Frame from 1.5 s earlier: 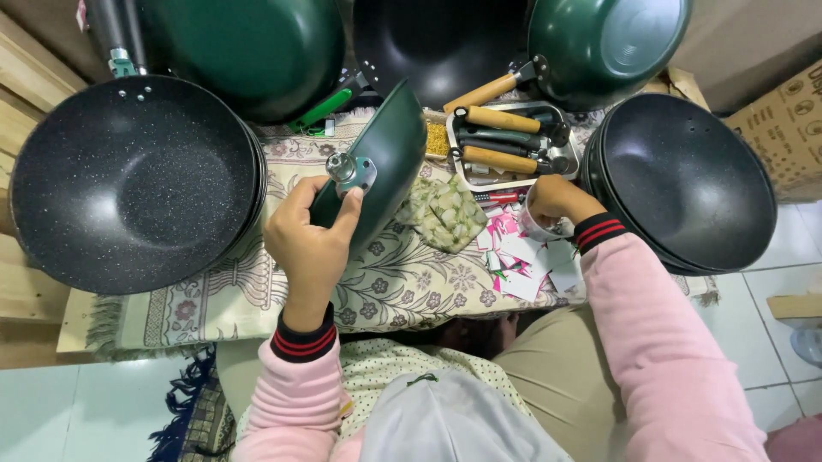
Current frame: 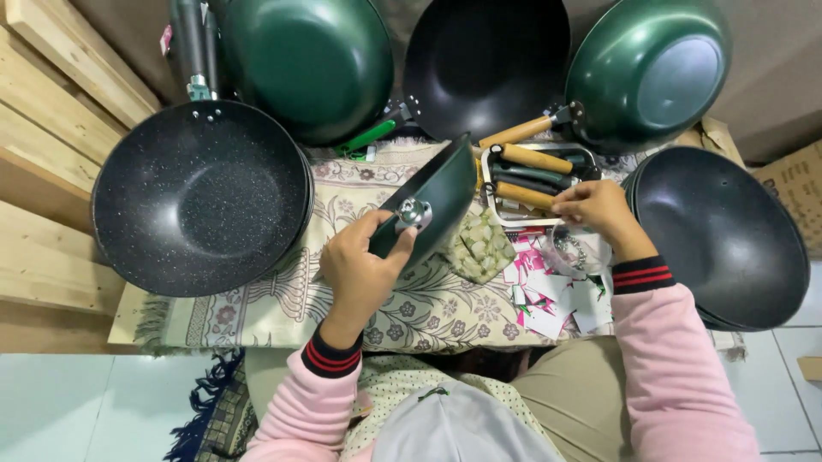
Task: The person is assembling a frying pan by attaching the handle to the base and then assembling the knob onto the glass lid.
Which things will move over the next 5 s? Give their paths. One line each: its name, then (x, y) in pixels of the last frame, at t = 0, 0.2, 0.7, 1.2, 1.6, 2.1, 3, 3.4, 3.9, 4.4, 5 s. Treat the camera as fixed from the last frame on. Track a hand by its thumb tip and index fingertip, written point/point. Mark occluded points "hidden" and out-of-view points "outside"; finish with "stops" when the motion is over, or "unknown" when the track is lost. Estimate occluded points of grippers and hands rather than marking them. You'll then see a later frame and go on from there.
green pan with metal handle bracket: (430, 205) (427, 204) (397, 226) (397, 229) (398, 231) (396, 231) (393, 234) (398, 230) (402, 222) (412, 207) (362, 194)
small metal screw: (552, 209) (526, 173) (403, 189) (411, 231) (413, 231) (410, 233) (409, 235) hidden hidden hidden hidden
left hand: (412, 227)/(398, 228) (418, 231)/(400, 233) (423, 243)/(406, 245) (424, 241)/(407, 246) (426, 239)/(405, 248) (422, 241)/(404, 250) (423, 245)/(402, 251) (419, 244)/(399, 250) (416, 254)/(393, 267) (419, 234)/(401, 272) (364, 186)/(355, 229)
right hand: (558, 210)/(558, 202) (526, 172)/(532, 167) (406, 196)/(403, 182) (417, 230)/(413, 234) (421, 229)/(418, 234) (416, 231)/(411, 236) (418, 235)/(413, 241) (408, 218)/(401, 234) (436, 229)/(390, 218) (496, 194)/(497, 165) (565, 258)/(560, 254)

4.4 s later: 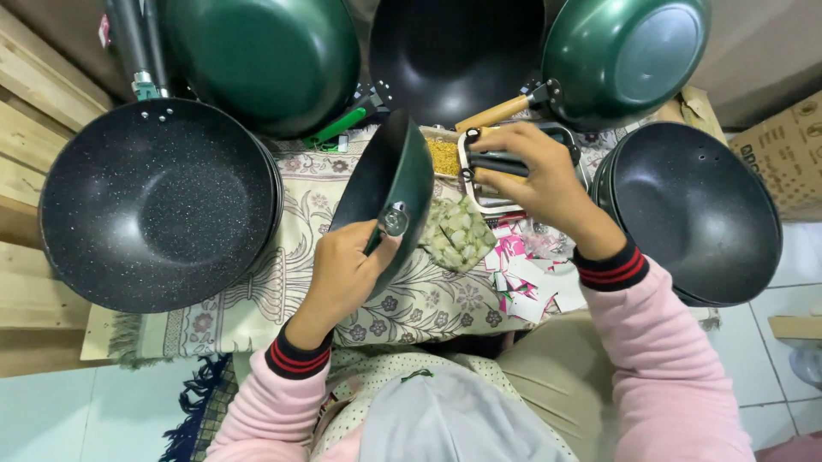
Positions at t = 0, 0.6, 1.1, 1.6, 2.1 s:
green pan with metal handle bracket: (384, 199) (330, 188) (330, 183) (322, 183) (320, 185)
left hand: (394, 227)/(378, 267) (332, 180)/(326, 226) (329, 175)/(329, 217) (321, 180)/(323, 216) (321, 184)/(324, 222)
right hand: (472, 178)/(471, 147) (549, 233)/(544, 230) stops

